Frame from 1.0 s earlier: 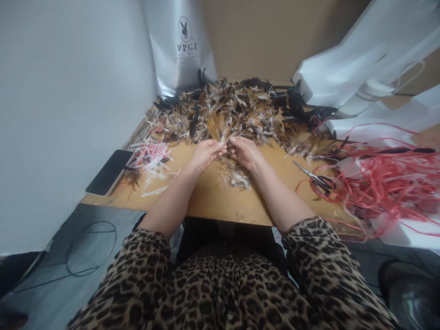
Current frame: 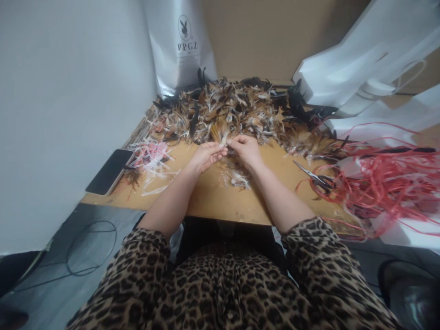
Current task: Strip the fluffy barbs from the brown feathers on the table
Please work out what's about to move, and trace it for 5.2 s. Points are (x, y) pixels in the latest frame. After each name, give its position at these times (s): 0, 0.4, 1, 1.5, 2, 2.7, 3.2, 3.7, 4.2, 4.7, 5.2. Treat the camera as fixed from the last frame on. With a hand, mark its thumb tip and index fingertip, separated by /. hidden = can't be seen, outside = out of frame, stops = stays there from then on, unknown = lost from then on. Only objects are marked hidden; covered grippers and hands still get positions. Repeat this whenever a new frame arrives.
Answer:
bunch of brown feathers: (221, 132) (222, 132) (214, 126) (207, 126) (205, 126) (201, 122) (201, 123) (217, 132) (214, 126) (219, 129) (221, 132)
left hand: (225, 146)/(225, 147) (228, 147)/(226, 150) (222, 139)/(221, 144) (215, 136)/(215, 140) (213, 136)/(214, 137) (211, 133)/(211, 134) (208, 133)/(208, 134) (218, 145)/(220, 144) (221, 139)/(220, 141) (223, 142)/(222, 144) (225, 146)/(225, 147)
right hand: (226, 141)/(230, 145) (225, 142)/(228, 145) (233, 140)/(234, 142) (233, 149)/(231, 148) (244, 131)/(247, 134) (235, 144)/(238, 148) (227, 142)/(224, 141) (235, 140)/(231, 139) (231, 133)/(232, 140) (227, 139)/(232, 144) (227, 142)/(231, 144)

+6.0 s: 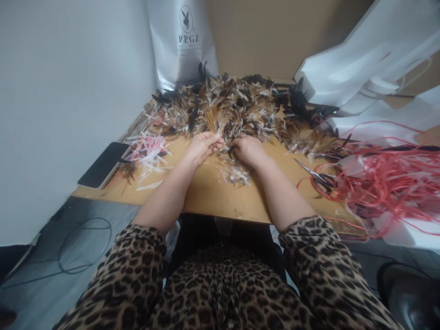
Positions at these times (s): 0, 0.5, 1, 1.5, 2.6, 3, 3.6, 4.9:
bunch of brown feathers: (216, 122) (219, 125) (219, 125) (219, 125) (224, 122) (223, 123) (203, 116) (218, 125)
left hand: (222, 135)/(220, 139) (222, 140)/(223, 138) (221, 140)/(222, 138) (220, 139)/(221, 138) (229, 138)/(225, 143) (228, 140)/(225, 144) (214, 127)/(212, 132) (224, 140)/(225, 141)
right hand: (237, 147)/(231, 147) (228, 135)/(232, 135) (225, 137)/(228, 137) (227, 137)/(228, 135) (224, 134)/(233, 139) (225, 134)/(234, 140) (231, 147)/(229, 148) (225, 136)/(227, 136)

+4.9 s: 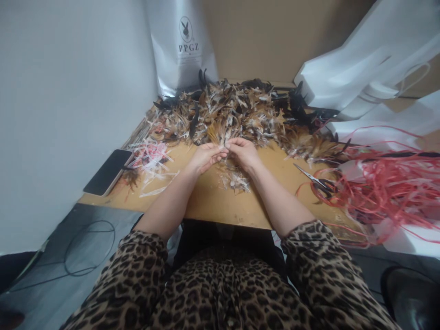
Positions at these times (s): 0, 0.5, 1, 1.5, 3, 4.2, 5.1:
bunch of brown feathers: (218, 134) (216, 133) (208, 127) (206, 128) (214, 133) (214, 131) (219, 133)
left hand: (224, 148)/(225, 149) (221, 146)/(221, 148) (214, 140)/(213, 141) (214, 140)/(213, 141) (220, 146)/(221, 145) (222, 142)/(221, 146) (226, 147)/(224, 151)
right hand: (225, 145)/(227, 144) (229, 140)/(233, 140) (231, 145)/(233, 148) (228, 156)/(229, 157) (230, 142)/(235, 143) (226, 142)/(233, 147) (224, 143)/(228, 148)

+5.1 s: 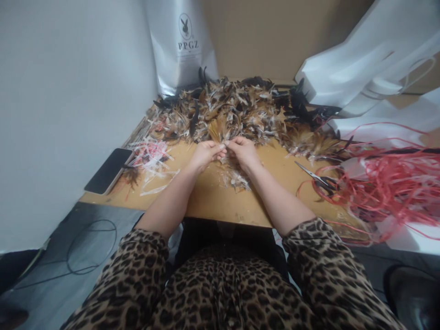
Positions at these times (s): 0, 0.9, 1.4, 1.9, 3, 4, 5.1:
bunch of brown feathers: (219, 131) (220, 128) (211, 125) (214, 126) (221, 131) (221, 131) (209, 125)
left hand: (227, 145)/(224, 149) (223, 140)/(223, 143) (221, 139)/(220, 142) (222, 140)/(221, 144) (228, 145)/(226, 149) (228, 150)/(227, 155) (219, 137)/(219, 140)
right hand: (224, 141)/(229, 146) (231, 152)/(229, 155) (232, 149)/(231, 149) (230, 143)/(231, 144) (226, 142)/(230, 144) (223, 144)/(229, 148) (222, 161)/(222, 161)

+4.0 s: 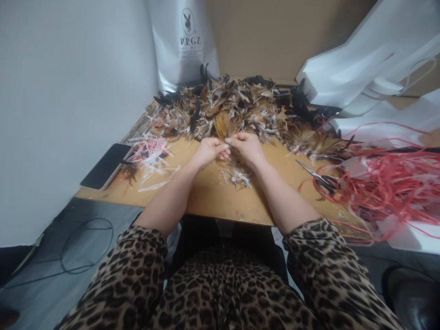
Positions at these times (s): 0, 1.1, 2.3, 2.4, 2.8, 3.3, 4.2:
bunch of brown feathers: (223, 126) (211, 121) (225, 131) (224, 130) (218, 126) (221, 127) (224, 127)
thin pale tying strip: hidden hidden (234, 139) (234, 137) (234, 133) (225, 142) (226, 142)
left hand: (229, 146)/(229, 151) (221, 133)/(220, 136) (223, 145)/(224, 145) (222, 144)/(224, 144) (217, 140)/(220, 138) (220, 142)/(222, 141) (227, 145)/(225, 149)
right hand: (225, 139)/(230, 143) (223, 157)/(223, 157) (243, 134)/(240, 133) (244, 132)/(242, 131) (249, 126)/(248, 125) (224, 146)/(222, 146) (228, 142)/(230, 142)

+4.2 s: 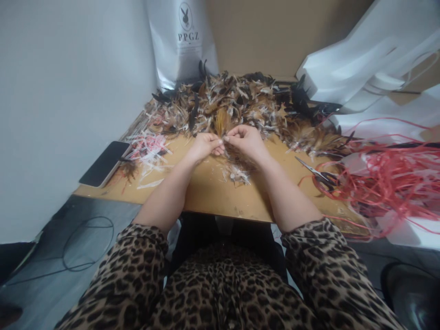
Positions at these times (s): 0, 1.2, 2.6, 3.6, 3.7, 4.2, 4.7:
bunch of brown feathers: (223, 123) (221, 125) (226, 126) (226, 129) (229, 132) (246, 155) (222, 121)
left hand: (226, 142)/(224, 146) (225, 137)/(226, 140) (226, 143)/(225, 148) (225, 145)/(223, 150) (226, 150)/(224, 155) (237, 154)/(235, 159) (221, 136)/(222, 140)
right hand: (226, 138)/(228, 139) (228, 128)/(231, 133) (234, 134)/(232, 137) (236, 138)/(234, 141) (231, 141)/(230, 145) (234, 145)/(236, 145) (223, 139)/(223, 143)

